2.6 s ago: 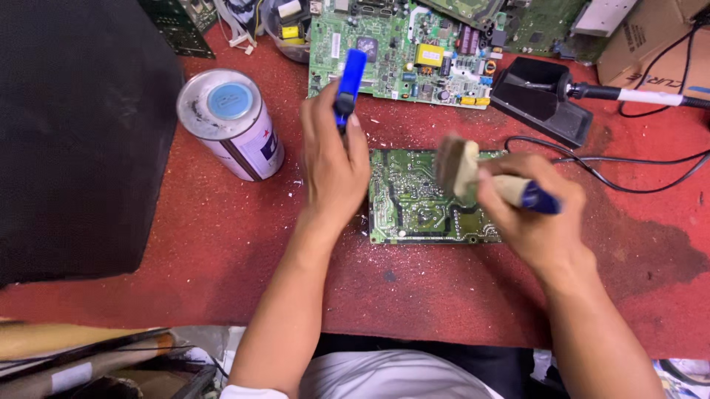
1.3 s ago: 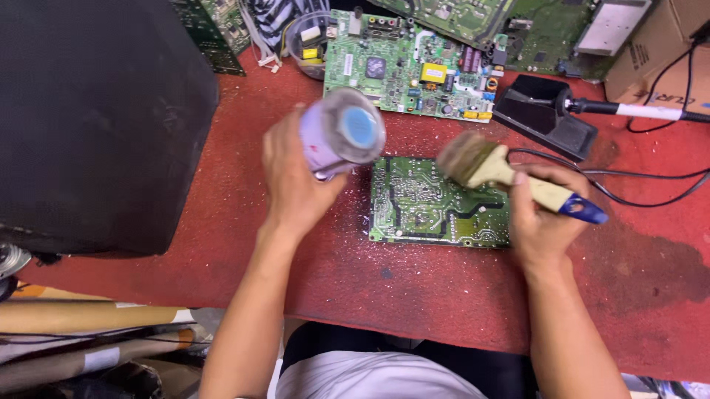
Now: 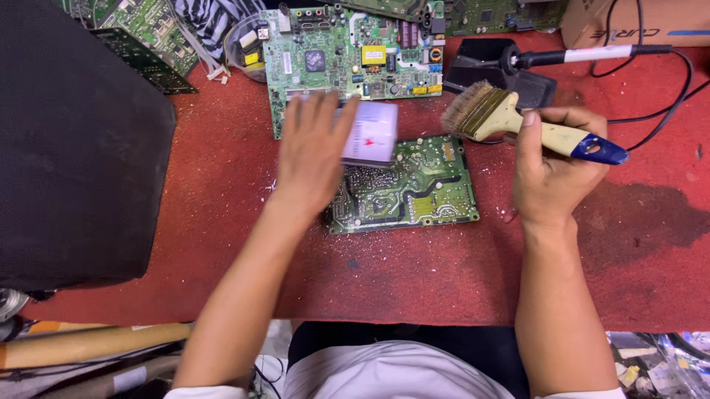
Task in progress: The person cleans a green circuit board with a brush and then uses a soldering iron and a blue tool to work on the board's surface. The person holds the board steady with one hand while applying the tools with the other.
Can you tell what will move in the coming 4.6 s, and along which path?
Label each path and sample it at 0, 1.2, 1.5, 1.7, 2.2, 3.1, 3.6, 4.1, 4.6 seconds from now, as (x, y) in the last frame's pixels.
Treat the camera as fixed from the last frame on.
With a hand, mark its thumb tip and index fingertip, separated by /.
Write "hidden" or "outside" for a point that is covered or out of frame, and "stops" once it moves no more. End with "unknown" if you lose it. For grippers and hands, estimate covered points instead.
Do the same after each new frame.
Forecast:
paintbrush with cream and blue handle: (528, 130) (442, 143) (469, 132) (444, 132) (466, 129) (417, 139) (417, 156) (421, 164) (402, 154)
metal can with blue cap: (357, 133) (209, 135) (192, 149) stops
rectangular green circuit board: (399, 185) (399, 185) (405, 180) (401, 178) (413, 175) (407, 176) stops
left hand: (317, 152)/(355, 96) (253, 157)/(177, 132) (233, 160)/(162, 154) (234, 158)/(126, 171) (359, 212)/(343, 183) (366, 229)/(344, 207) (360, 229)/(332, 182) (360, 230)/(329, 172) (358, 227)/(324, 164)
right hand: (538, 114)/(552, 116) (439, 139)/(443, 135) (468, 120)/(476, 120) (442, 123)/(450, 119) (463, 124)/(468, 120) (411, 133)/(417, 128) (409, 149)/(412, 146) (414, 151)/(415, 154) (390, 143)/(395, 142)

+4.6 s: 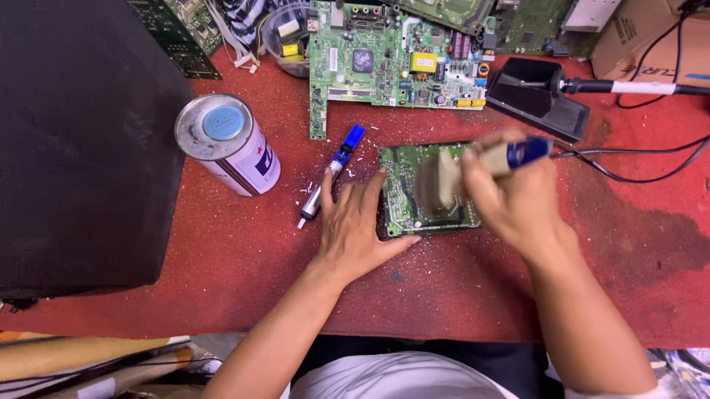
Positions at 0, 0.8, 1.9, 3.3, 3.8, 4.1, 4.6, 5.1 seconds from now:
paintbrush with cream and blue handle: (479, 168) (463, 178) (449, 132) (481, 149) (490, 167) (505, 181) (510, 152) (528, 170)
left hand: (415, 239)/(385, 171) (415, 234)/(381, 165) (413, 232)/(371, 155) (415, 236)/(396, 189) stops
right hand: (468, 156)/(473, 155) (453, 167)/(458, 169) (442, 122)/(447, 118) (478, 141)/(481, 138) (485, 155)/(494, 155) (496, 165)/(503, 167) (507, 136)/(512, 139) (523, 156)/(533, 154)

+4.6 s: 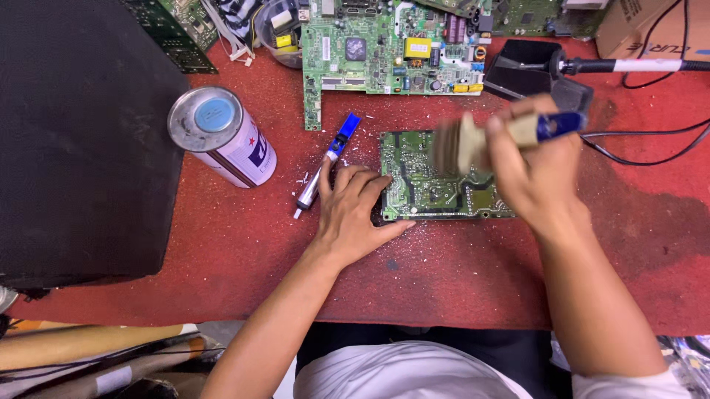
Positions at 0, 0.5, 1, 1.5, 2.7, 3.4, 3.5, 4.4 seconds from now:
paintbrush with cream and blue handle: (501, 136) (520, 154) (541, 153) (542, 169) (533, 110) (574, 122) (549, 126) (563, 118)
right hand: (498, 120)/(503, 123) (515, 140)/(525, 138) (536, 138)/(543, 140) (533, 157)/(542, 158) (528, 97)/(537, 95) (570, 106)/(585, 107) (543, 116)/(554, 115) (555, 109)/(566, 107)

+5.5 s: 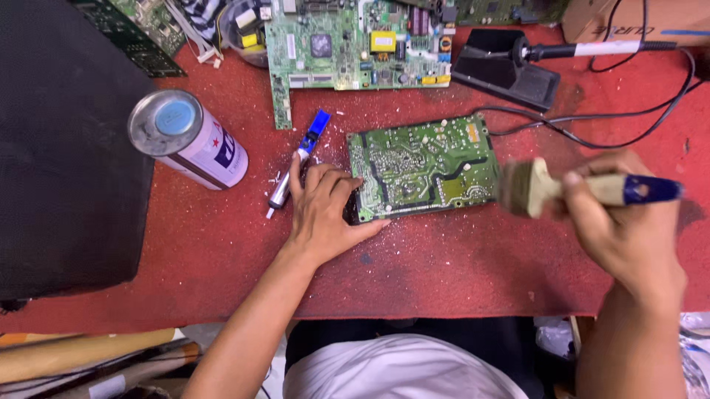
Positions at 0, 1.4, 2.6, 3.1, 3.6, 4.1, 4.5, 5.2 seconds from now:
paintbrush with cream and blue handle: (581, 188) (480, 215) (506, 152) (516, 152) (435, 136) (399, 143) (404, 151) (516, 127)
left hand: (389, 221)/(360, 182) (389, 223)/(360, 182) (392, 223)/(360, 181) (391, 223)/(360, 180) (386, 224)/(346, 148) (384, 225)/(340, 147) stops
right hand: (575, 175)/(584, 175) (473, 216)/(479, 209) (500, 140)/(505, 142) (515, 136)/(522, 138) (426, 130)/(427, 128) (402, 126)/(405, 129) (399, 137)/(402, 139) (514, 109)/(521, 113)

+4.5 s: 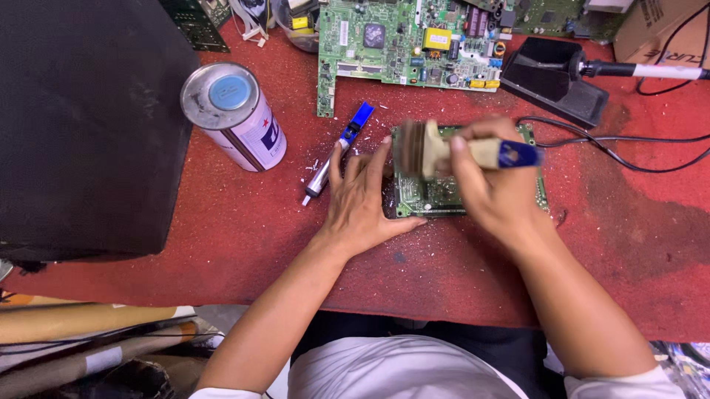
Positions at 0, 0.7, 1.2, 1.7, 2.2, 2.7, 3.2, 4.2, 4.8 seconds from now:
paintbrush with cream and blue handle: (463, 152) (576, 140) (551, 128) (527, 121) (568, 129) (603, 123) (587, 143) (596, 200) (570, 158)
left hand: (422, 223)/(388, 138) (422, 220)/(386, 138) (424, 220)/(384, 137) (421, 220)/(392, 138) (425, 219)/(406, 171) stops
right hand: (460, 137)/(462, 139) (577, 121)/(584, 126) (556, 114)/(564, 114) (521, 115)/(525, 113) (565, 117)/(579, 116) (607, 107)/(619, 108) (586, 130)/(602, 132) (598, 184)/(612, 186) (573, 145)/(585, 147)

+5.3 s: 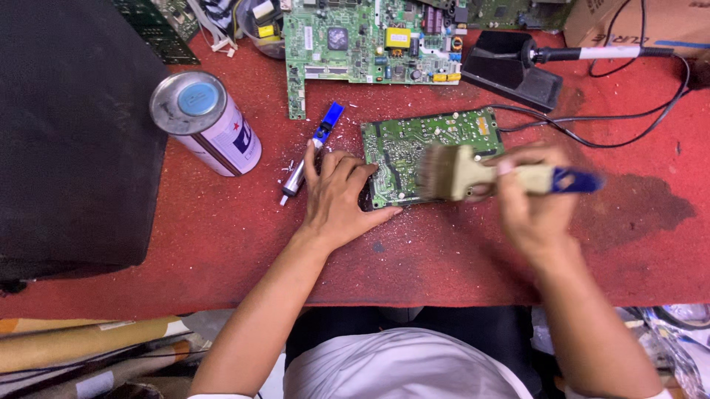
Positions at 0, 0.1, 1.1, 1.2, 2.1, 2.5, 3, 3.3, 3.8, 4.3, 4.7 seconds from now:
paintbrush with cream and blue handle: (505, 176) (477, 189) (587, 163) (579, 137) (555, 138) (489, 116) (441, 127) (532, 134) (436, 126) (438, 175) (451, 172)
left hand: (401, 210)/(375, 167) (399, 209)/(375, 168) (401, 210)/(376, 167) (402, 210)/(376, 166) (401, 212)/(377, 169) (397, 212)/(378, 170) (397, 212)/(378, 170) (403, 212)/(377, 169) (397, 212)/(349, 128) stops
right hand: (506, 166)/(515, 161) (479, 179)/(484, 179) (598, 143)/(609, 147) (586, 125)/(600, 125) (551, 124)/(561, 123) (493, 103)/(495, 102) (440, 118)/(445, 116) (534, 117)/(544, 118) (433, 112)/(434, 110) (436, 166)/(438, 164) (442, 162)/(446, 160)

